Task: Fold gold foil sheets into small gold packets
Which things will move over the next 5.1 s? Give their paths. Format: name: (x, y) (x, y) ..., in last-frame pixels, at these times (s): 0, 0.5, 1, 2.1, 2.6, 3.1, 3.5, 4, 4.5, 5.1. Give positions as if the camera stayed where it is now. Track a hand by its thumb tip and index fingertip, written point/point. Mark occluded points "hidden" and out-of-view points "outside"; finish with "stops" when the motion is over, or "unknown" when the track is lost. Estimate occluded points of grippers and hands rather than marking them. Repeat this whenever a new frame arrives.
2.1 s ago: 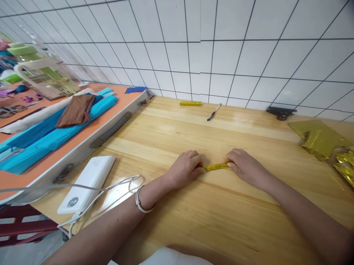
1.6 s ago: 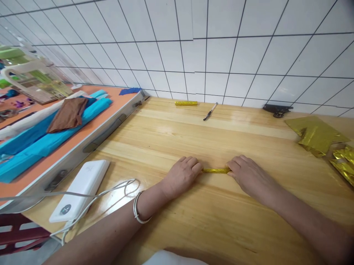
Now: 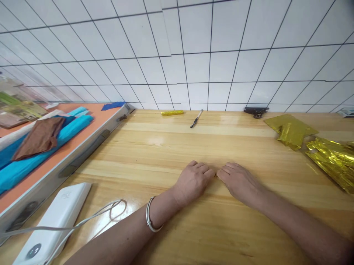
folded gold foil strip: (216, 174) (216, 172) (217, 167) (215, 165) (219, 172) (221, 180) (219, 180) (220, 201) (218, 191) (216, 183)
left hand: (209, 177)/(210, 179) (203, 173)/(206, 174) (198, 173)/(209, 169) (193, 167)/(203, 161) (210, 173)/(208, 176) (213, 183)/(211, 186) (211, 182)/(209, 184) (211, 200)/(214, 201) (210, 203)/(209, 202) (204, 190)/(196, 189)
right hand: (226, 176)/(224, 183) (229, 172)/(226, 177) (234, 167)/(226, 167) (238, 170)/(226, 163) (226, 176)/(223, 170) (226, 179)/(229, 190) (226, 180)/(225, 187) (223, 197)/(225, 209) (225, 193)/(234, 201) unknown

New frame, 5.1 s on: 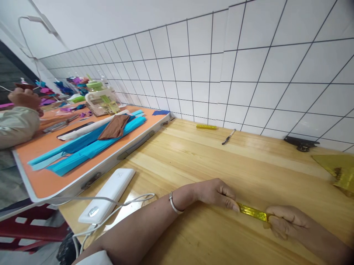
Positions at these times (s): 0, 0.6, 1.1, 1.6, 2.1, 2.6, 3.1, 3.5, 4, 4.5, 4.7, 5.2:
folded gold foil strip: (253, 213) (250, 198) (251, 195) (250, 194) (261, 200) (251, 197) (254, 210) (252, 209) (255, 196) (260, 189) (261, 192) (260, 195)
left hand: (241, 216)/(227, 211) (235, 194)/(227, 198) (233, 187)/(227, 193) (233, 188)/(222, 191) (239, 193)/(222, 197) (238, 198)/(230, 196) (246, 208)/(241, 210) (240, 205)/(236, 207) (230, 189)/(234, 193) (243, 201)/(240, 201) (249, 209)/(242, 207) (253, 203)/(246, 209)

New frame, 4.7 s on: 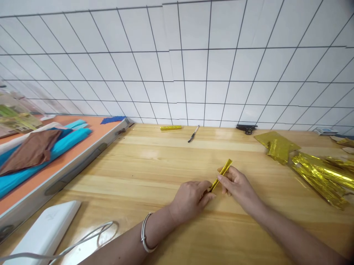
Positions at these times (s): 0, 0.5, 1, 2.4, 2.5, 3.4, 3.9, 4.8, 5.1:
folded gold foil strip: (220, 177) (219, 179) (219, 177) (219, 179) (219, 179) (212, 144) (211, 146) stops
left hand: (213, 195)/(208, 195) (213, 189)/(210, 195) (210, 184)/(210, 185) (210, 186)/(216, 175) (210, 186)/(215, 175) (205, 152)/(207, 145) (205, 155)/(208, 149) stops
right hand: (218, 176)/(219, 173) (221, 182)/(218, 187) (222, 182)/(222, 195) (222, 180)/(220, 188) (222, 180)/(220, 188) (215, 145)/(212, 143) (213, 148)/(209, 145) stops

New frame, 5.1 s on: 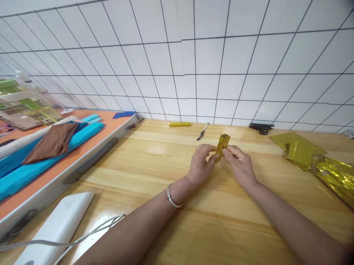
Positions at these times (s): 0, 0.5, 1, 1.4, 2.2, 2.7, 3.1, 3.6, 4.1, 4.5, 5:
folded gold foil strip: (222, 147) (221, 147) (220, 148) (217, 151) (218, 149) (218, 151) (219, 151) (219, 149) (217, 149) (216, 150) (216, 152)
left hand: (217, 155)/(218, 152) (217, 151)/(220, 141) (217, 151)/(218, 148) (216, 152)/(215, 150) (216, 151)/(216, 148) (215, 150)/(216, 147) (216, 150)/(221, 149) (217, 151)/(218, 150) (216, 152)/(219, 152) (217, 151)/(216, 151) (218, 153)/(215, 153)
right hand: (225, 151)/(221, 148) (221, 156)/(218, 156) (221, 157)/(217, 154) (223, 155)/(219, 149) (223, 153)/(223, 147) (225, 150)/(223, 147) (226, 151)/(224, 149) (224, 153)/(223, 150) (223, 153)/(223, 151) (221, 155)/(222, 153) (222, 155)/(223, 158)

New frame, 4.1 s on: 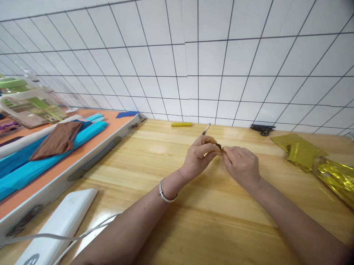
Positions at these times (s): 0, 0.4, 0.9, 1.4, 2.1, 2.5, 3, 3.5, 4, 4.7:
folded gold foil strip: (219, 149) (218, 150) (217, 151) (219, 152) (217, 150) (220, 149) (227, 145) (228, 145) (230, 145) (226, 152)
left hand: (218, 152)/(221, 152) (219, 151)/(217, 151) (219, 152)/(217, 152) (218, 154)/(223, 150) (216, 153)/(220, 150) (218, 151)/(220, 150) (213, 146)/(215, 145) (213, 148)/(214, 146) (216, 155)/(215, 153) (221, 167)/(218, 167)
right hand: (225, 153)/(224, 151) (223, 154)/(223, 153) (223, 155)/(224, 158) (224, 155)/(223, 156) (223, 155)/(221, 152) (223, 153)/(221, 148) (234, 145)/(239, 135) (234, 144)/(239, 137) (235, 144)/(242, 135) (225, 154)/(228, 140)

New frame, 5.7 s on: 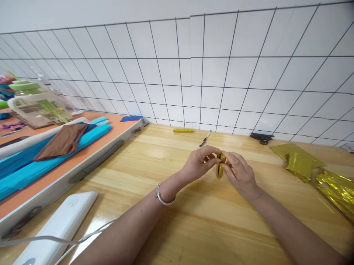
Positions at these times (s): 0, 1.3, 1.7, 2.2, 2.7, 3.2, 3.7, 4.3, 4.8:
right hand: (226, 166)/(224, 151) (227, 164)/(229, 156) (227, 165)/(227, 159) stops

